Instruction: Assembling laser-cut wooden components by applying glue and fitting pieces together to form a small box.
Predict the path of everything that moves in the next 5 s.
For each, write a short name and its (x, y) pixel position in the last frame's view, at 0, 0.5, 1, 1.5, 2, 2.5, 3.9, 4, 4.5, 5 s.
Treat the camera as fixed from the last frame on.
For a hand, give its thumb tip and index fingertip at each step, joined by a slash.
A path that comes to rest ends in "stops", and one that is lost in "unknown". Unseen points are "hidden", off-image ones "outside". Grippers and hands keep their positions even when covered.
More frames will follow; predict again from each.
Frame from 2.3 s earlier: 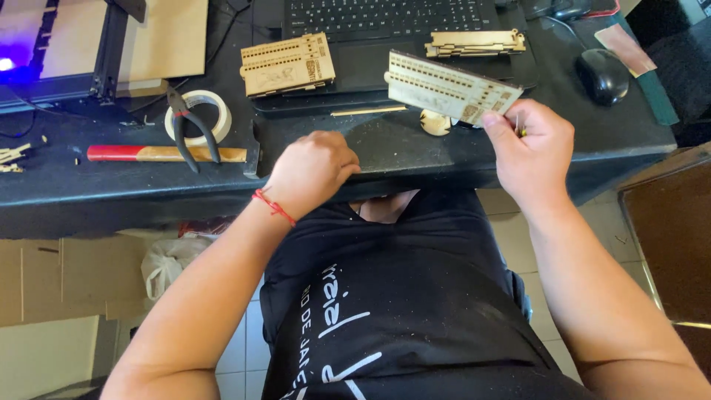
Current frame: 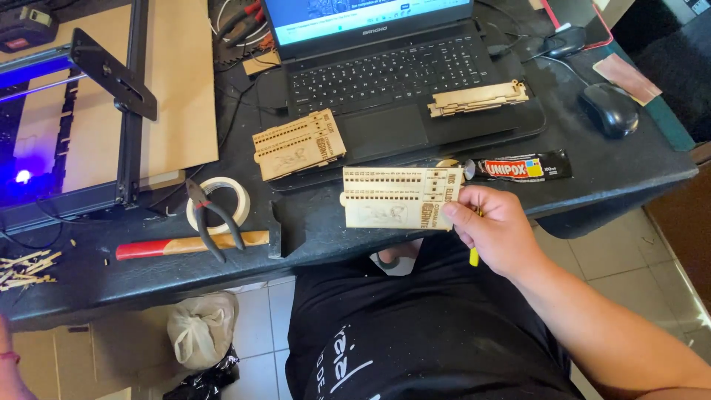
engraved wooden scoreboard panel: (401, 198) (399, 209) (415, 254) (438, 317) (440, 373) (436, 357) (417, 347) (417, 349) (414, 355) (413, 368)
yellow utility knife: (475, 242) (476, 261) (509, 277) (500, 310) (510, 323) hidden hidden hidden hidden hidden
right hand: (446, 205)/(450, 222) (448, 212)/(456, 224) (470, 245)/(480, 260) (459, 301)/(472, 320) (477, 334)/(489, 335) (464, 316)/(481, 322) (436, 299)/(415, 295) (434, 302)/(409, 294) (429, 309)/(418, 308) (425, 317)/(419, 314)

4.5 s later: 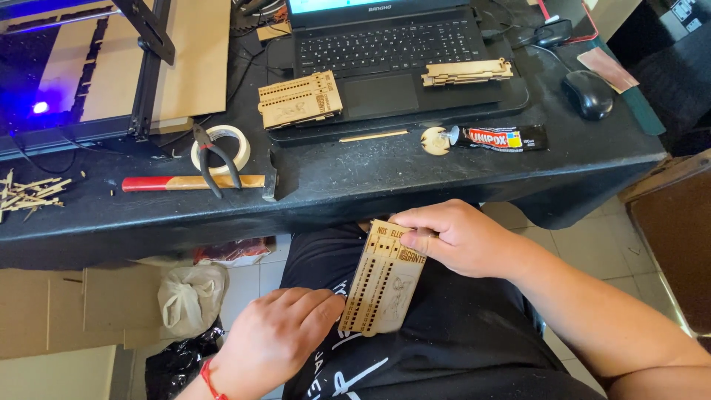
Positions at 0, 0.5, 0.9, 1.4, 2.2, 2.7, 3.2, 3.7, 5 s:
engraved wooden scoreboard panel: (384, 278) (381, 286) (377, 287) (377, 281) (384, 286) (389, 276) (369, 215) (358, 192) (379, 212)
yellow utility knife: hidden hidden hidden hidden hidden hidden (447, 209) (435, 208) (442, 167)
left hand: (325, 315)/(338, 303) (327, 282)/(348, 275) (336, 247)/(355, 242) (360, 241)/(360, 244) (353, 287)/(353, 295) (334, 335)/(333, 338) (351, 230)/(366, 219) (343, 204)/(364, 205) (363, 217)/(384, 219)
right hand: (402, 239)/(392, 242) (398, 247)/(392, 246) (394, 248)/(387, 243) (397, 245)/(392, 243) (404, 247)/(399, 249) (411, 237)/(404, 247) (408, 158)/(388, 151) (400, 190)/(390, 167) (415, 152)/(417, 152)

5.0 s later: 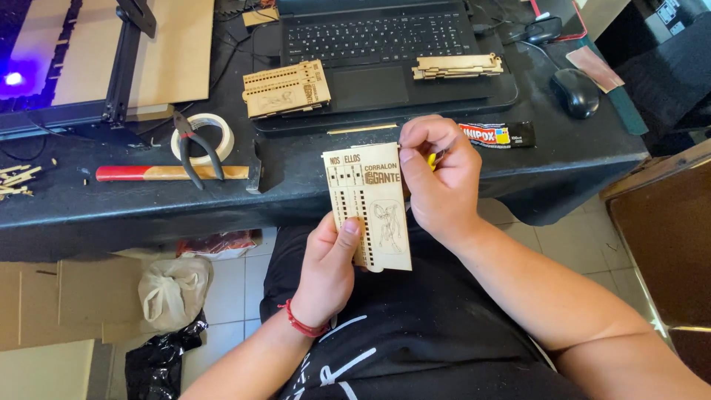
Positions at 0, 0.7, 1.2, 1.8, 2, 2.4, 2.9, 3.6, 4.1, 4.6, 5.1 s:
engraved wooden scoreboard panel: (368, 207) (370, 209) (365, 204) (366, 204) (367, 206) (355, 197) (364, 204) (356, 199) (325, 170) (347, 188) (351, 193)
yellow utility knife: (433, 161) (433, 167) (429, 175) (431, 175) (433, 177) (424, 201) (436, 213) (429, 224) (410, 281) (423, 223) (420, 240)
left hand: (352, 211)/(373, 214) (354, 214)/(373, 218) (347, 214)/(368, 218) (349, 211)/(371, 214) (351, 210)/(372, 212) (344, 209)/(365, 208) (340, 208)/(359, 204) (338, 205)/(355, 202) (307, 187)/(325, 176) (334, 203)/(345, 196) (334, 211)/(341, 200)
right hand: (406, 145)/(408, 146) (401, 150)/(404, 158) (397, 156)/(397, 164) (400, 154)/(398, 164) (401, 155)/(400, 168) (392, 184)/(393, 195) (403, 196)/(403, 208) (393, 208)/(398, 222) (376, 265)/(377, 276) (386, 236)/(395, 182) (393, 237)/(396, 247)

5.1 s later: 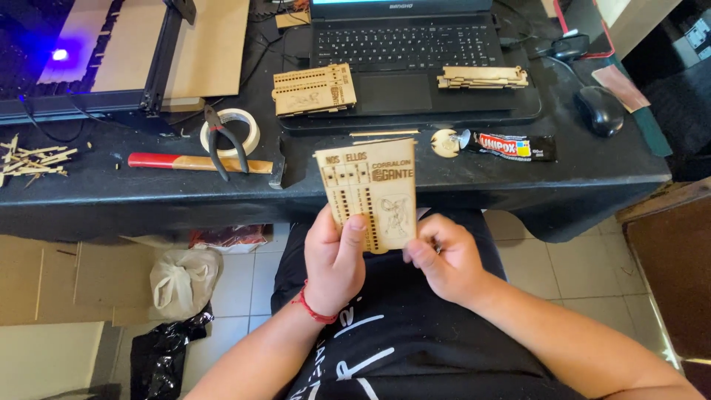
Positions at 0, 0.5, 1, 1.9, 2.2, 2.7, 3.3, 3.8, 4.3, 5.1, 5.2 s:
engraved wooden scoreboard panel: (370, 196) (360, 232) (377, 290) (380, 286) (384, 287) (392, 287) (398, 284) stops
yellow utility knife: (434, 246) (451, 251) (470, 256) (421, 257) (411, 253) (418, 250) (425, 243) (426, 243) (425, 248) (433, 254) (435, 256)
left hand: (353, 211)/(360, 202) (326, 208)/(345, 197) (363, 265)/(363, 254) (373, 262)/(374, 255) (377, 264)/(380, 251) (385, 265)/(388, 247) (395, 259)/(379, 258) (395, 260)/(382, 256) (396, 263)/(380, 260) (391, 262)/(385, 245) (390, 261)/(385, 242)
right hand: (408, 241)/(410, 251) (405, 297)/(422, 291) (472, 260)/(442, 232) (446, 330)/(386, 239) (435, 338)/(381, 238) (444, 342)/(394, 235) (455, 338)/(405, 243) (454, 338)/(402, 240) (452, 345)/(402, 241) (450, 332)/(427, 264) (449, 331)/(429, 265)

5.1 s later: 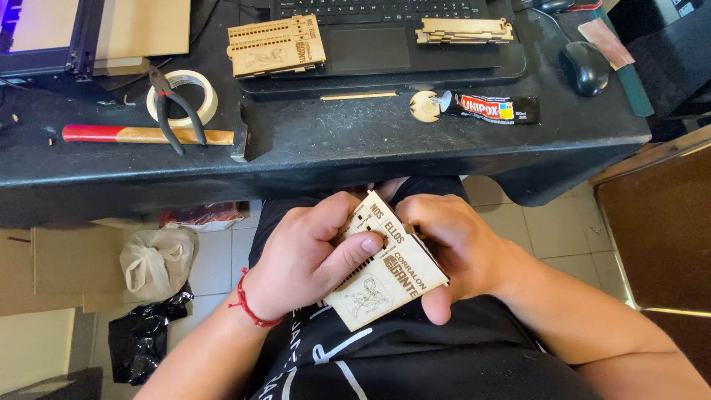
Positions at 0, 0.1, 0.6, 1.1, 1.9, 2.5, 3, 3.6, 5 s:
engraved wooden scoreboard panel: (380, 262) (380, 262) (384, 262) (246, 272) (39, 362) (41, 368) (24, 377) (45, 380) (29, 391)
yellow utility knife: (420, 232) (422, 234) (426, 233) (264, 264) outside (19, 340) (18, 334) (21, 368) (42, 378)
left hand: (374, 241)/(367, 222) (373, 241)/(367, 220) (376, 246)/(368, 218) (224, 260)/(211, 251) (2, 354)/(13, 352) (3, 361)/(26, 355) outside (5, 375)/(31, 364) outside/(17, 370)
right hand: (440, 318)/(413, 242) (439, 316)/(415, 243) (445, 318)/(389, 230) (276, 311)/(288, 241) outside/(26, 321) outside/(37, 334) (3, 378)/(54, 334) outside/(60, 357) outside/(66, 362)

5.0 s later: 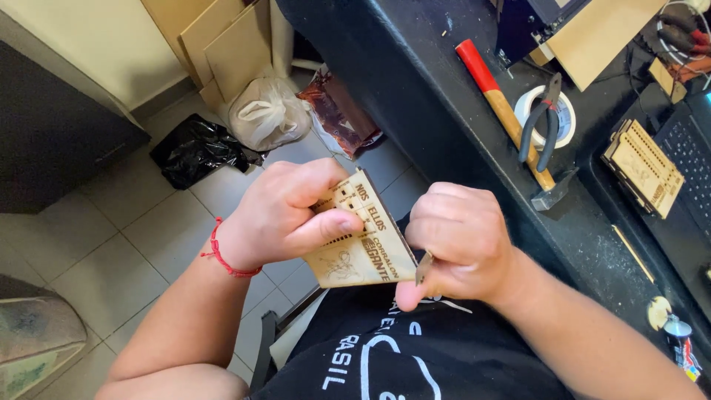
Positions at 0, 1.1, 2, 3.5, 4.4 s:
engraved wooden scoreboard panel: (357, 233) (388, 241) (367, 234) hidden (403, 200)
yellow utility knife: (424, 264) hidden hidden (494, 215) (503, 225)
left hand: (356, 218)/(344, 198) (373, 221)/(365, 210) (358, 206)/(353, 201) unknown
right hand: (394, 309)/(414, 253) (405, 217)/(403, 220) (412, 215)/(398, 212) (406, 208)/(423, 217) (464, 200)/(461, 193)

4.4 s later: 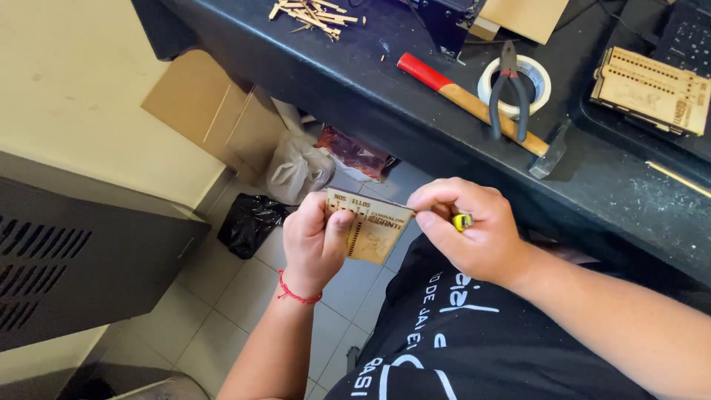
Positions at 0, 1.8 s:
engraved wooden scoreboard panel: (369, 226) (379, 180)
yellow utility knife: (461, 221) (491, 276)
left hand: (346, 209)/(339, 218) (366, 233)/(381, 215)
right hand: (418, 210)/(409, 205) (433, 195)/(421, 220)

